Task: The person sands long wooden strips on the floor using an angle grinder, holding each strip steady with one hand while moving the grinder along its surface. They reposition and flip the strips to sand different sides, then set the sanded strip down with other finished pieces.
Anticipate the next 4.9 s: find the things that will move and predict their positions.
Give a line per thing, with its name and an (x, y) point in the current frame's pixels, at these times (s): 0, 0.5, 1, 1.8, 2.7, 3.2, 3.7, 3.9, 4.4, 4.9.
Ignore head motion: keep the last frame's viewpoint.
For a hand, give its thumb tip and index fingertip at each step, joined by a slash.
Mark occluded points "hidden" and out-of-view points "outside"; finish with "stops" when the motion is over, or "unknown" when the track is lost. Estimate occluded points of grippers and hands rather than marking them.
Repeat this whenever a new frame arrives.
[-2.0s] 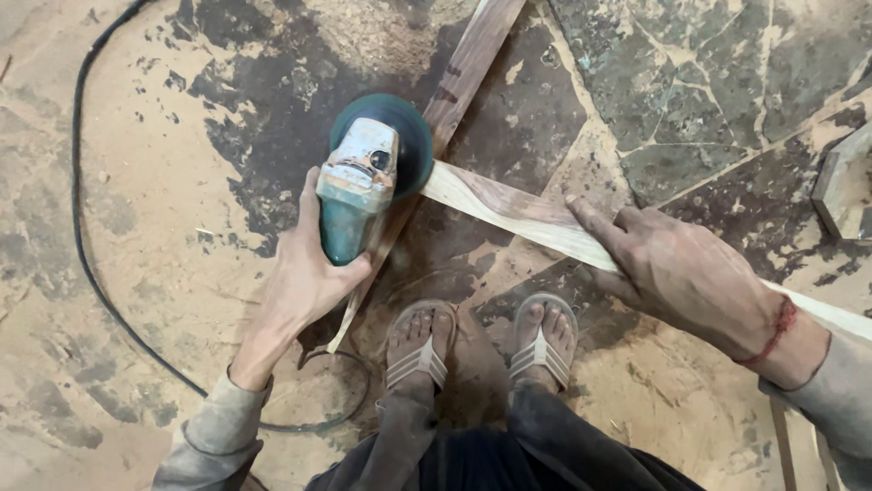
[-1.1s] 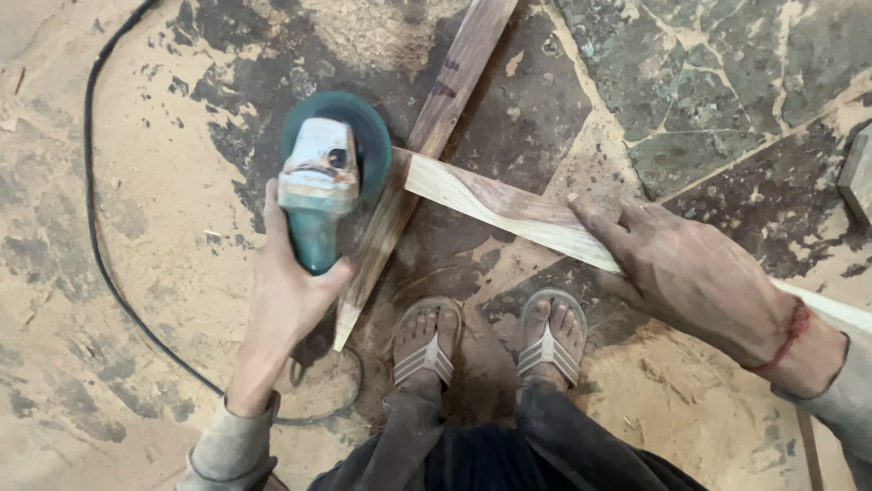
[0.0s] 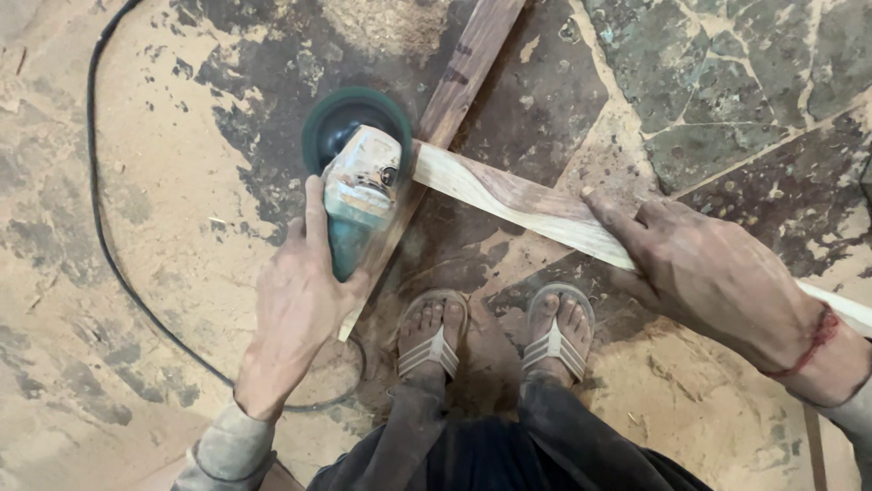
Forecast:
teal angle grinder: (358, 202) (355, 213) (350, 214) (372, 208) (326, 187) (322, 207) (395, 237) (374, 228) (336, 214) (374, 230)
pale shaped wooden strip: (661, 254) (656, 254) (656, 253) (660, 254) (650, 253) (638, 252) (632, 261) (633, 259) (633, 261) (641, 266)
left hand: (360, 275)/(301, 177) (367, 277)/(315, 192) (356, 280)/(300, 187) (377, 276)/(331, 178) (344, 248)/(280, 164) (345, 261)/(288, 184) (398, 300)/(356, 207) (377, 296)/(331, 204) (353, 276)/(284, 202) (378, 300)/(333, 203)
right hand: (612, 282)/(603, 195) (610, 282)/(601, 191) (615, 283)/(613, 203) (614, 284)/(603, 203) (609, 286)/(600, 203) (605, 277)/(589, 193) (607, 290)/(587, 202) stops

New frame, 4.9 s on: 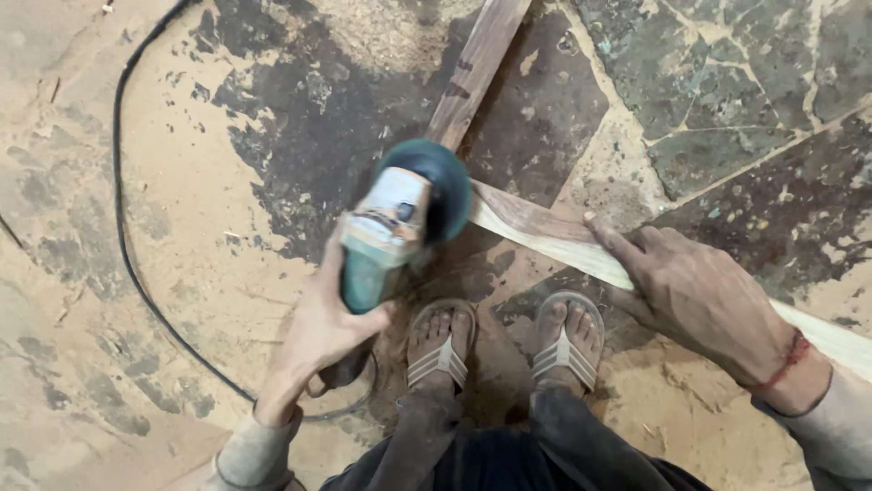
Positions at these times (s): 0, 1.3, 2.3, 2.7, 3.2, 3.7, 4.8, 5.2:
teal angle grinder: (381, 241) (327, 212) (325, 234) (359, 220) (344, 217) (310, 223) (311, 264) (319, 254)
pale shaped wooden strip: (647, 273) (644, 266) (589, 217) (587, 212) (588, 214) (587, 214) (579, 192) (583, 190)
left hand: (386, 309)/(342, 215) (348, 258)/(306, 194) (345, 300)/(276, 221) (368, 282)/(310, 198) (359, 275)/(309, 192) (331, 264)/(288, 211) (299, 294)/(332, 240) (302, 284)/(343, 234)
right hand: (611, 298)/(592, 215) (609, 288)/(594, 212) (537, 216)/(542, 171) (537, 215)/(543, 172) (540, 215)/(543, 173) (531, 206)/(538, 161) (534, 155)/(554, 166) (544, 161)/(564, 170)

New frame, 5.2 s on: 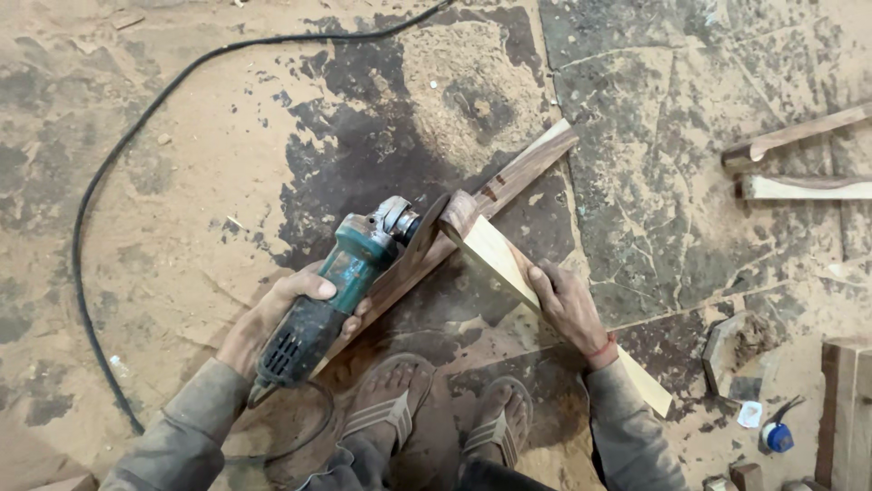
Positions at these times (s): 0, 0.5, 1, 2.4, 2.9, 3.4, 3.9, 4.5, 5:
teal angle grinder: (347, 273) (353, 271) (337, 273) (337, 281) (369, 292) (339, 290) (371, 284) (345, 277) (264, 263)
pale shaped wooden strip: (552, 300) (555, 307) (547, 314) (548, 315) (553, 317) (551, 316) (553, 318) (551, 325) (538, 318)
left hand: (332, 291)/(366, 265) (350, 321)/(337, 232) (328, 291)/(352, 264) (329, 315)/(350, 270) (349, 367)/(323, 266) (325, 317)/(352, 295) (349, 354)/(329, 258) (331, 298)/(359, 265) (267, 296)/(271, 253)
right hand: (533, 269)/(539, 282) (520, 271)/(522, 276) (524, 285)/(534, 296) (524, 285)/(536, 297) (519, 282)/(532, 294) (528, 284)/(537, 295) (514, 283)/(527, 295) (528, 299)/(531, 300) (480, 285)/(500, 276)

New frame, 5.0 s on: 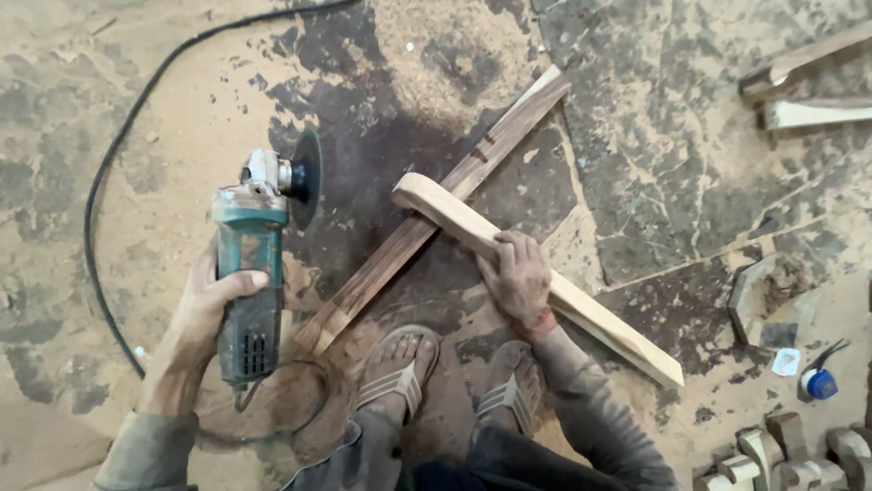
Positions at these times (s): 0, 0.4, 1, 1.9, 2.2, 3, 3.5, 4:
teal angle grinder: (253, 245) (303, 259) (336, 209) (363, 228) (398, 240) (369, 228) (357, 225) (428, 270)
left hand: (259, 277)/(261, 236) (302, 291)/(310, 252) (338, 224)/(358, 204) (367, 271)/(340, 202) (379, 300)/(355, 225) (369, 270)/(344, 199) (365, 258)/(341, 186) (409, 325)/(387, 241)
right hand: (475, 249)/(494, 237) (485, 270)/(507, 234) (488, 258)/(503, 225) (533, 243)/(526, 216) (539, 242)/(528, 218) (524, 244)/(516, 229) (526, 244)/(516, 229) (531, 241)/(518, 230)

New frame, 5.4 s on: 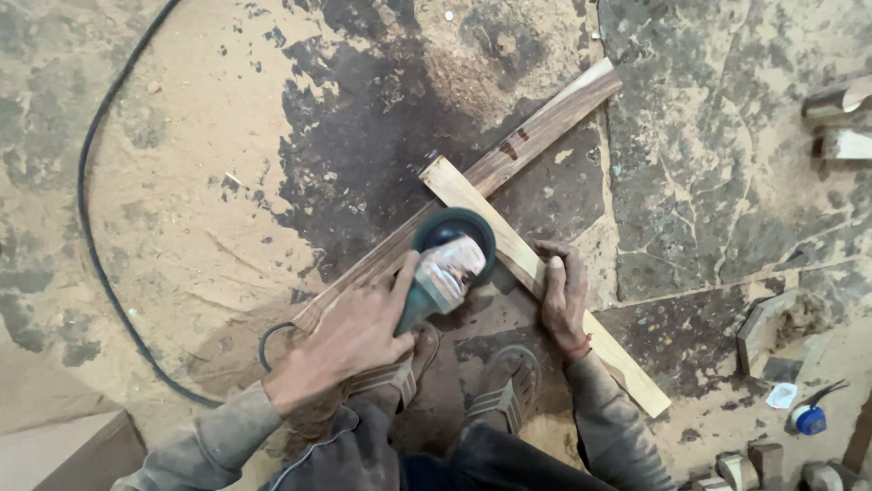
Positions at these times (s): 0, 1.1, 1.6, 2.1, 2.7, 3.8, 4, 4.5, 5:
teal angle grinder: (439, 282) (446, 288) (374, 217) (379, 204) (482, 300) (449, 288) (403, 239) (247, 238) (234, 247)
pale shaped wooden strip: (542, 282) (543, 282) (546, 284) (552, 286) (547, 287) (534, 289) (538, 288) (636, 191) (492, 209)
left hand: (406, 336)/(404, 252) (418, 339)/(418, 250) (368, 269)/(349, 191) (378, 252)/(367, 180) (456, 353)/(453, 265) (425, 341)/(414, 259) (387, 296)/(359, 216) (279, 296)/(226, 239) (276, 300)/(214, 240)
right hand: (555, 254)/(541, 241) (558, 256)/(543, 244) (557, 255)/(543, 243) (558, 254)/(546, 240) (610, 258)/(604, 232) (634, 319)/(634, 308) (627, 312)/(631, 303) (636, 252)/(643, 252) (557, 245)/(550, 234)

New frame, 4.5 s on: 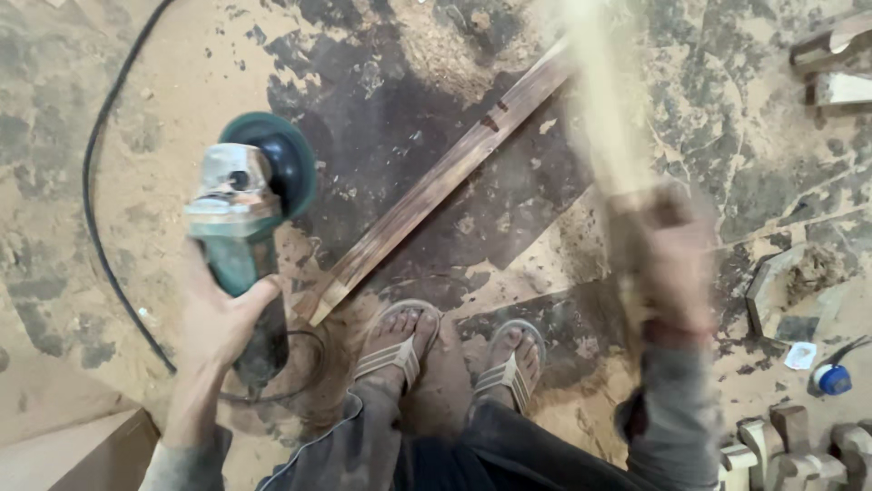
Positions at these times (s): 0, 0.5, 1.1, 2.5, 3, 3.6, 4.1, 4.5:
teal angle grinder: (240, 225) (227, 233) (417, 253) (502, 297) (356, 165) (230, 150) (215, 119) (367, 242)
pale shaped wooden strip: (620, 150) (480, 185) (359, 129) (404, 180) (418, 194) (422, 196) (415, 196) (392, 187)
left hand: (274, 279)/(220, 228) (271, 282)/(208, 227) (410, 310)/(389, 222) (474, 344)/(469, 262) (355, 229)/(306, 155) (259, 201)/(201, 144) (244, 172)/(180, 122) (365, 302)/(330, 226)
right hand: (626, 212)/(633, 212) (547, 214)/(541, 205) (520, 303)/(549, 268) (562, 316)/(583, 284) (565, 317)/(585, 288) (565, 318)/(583, 288) (565, 318)/(581, 286) (562, 324)/(581, 289)

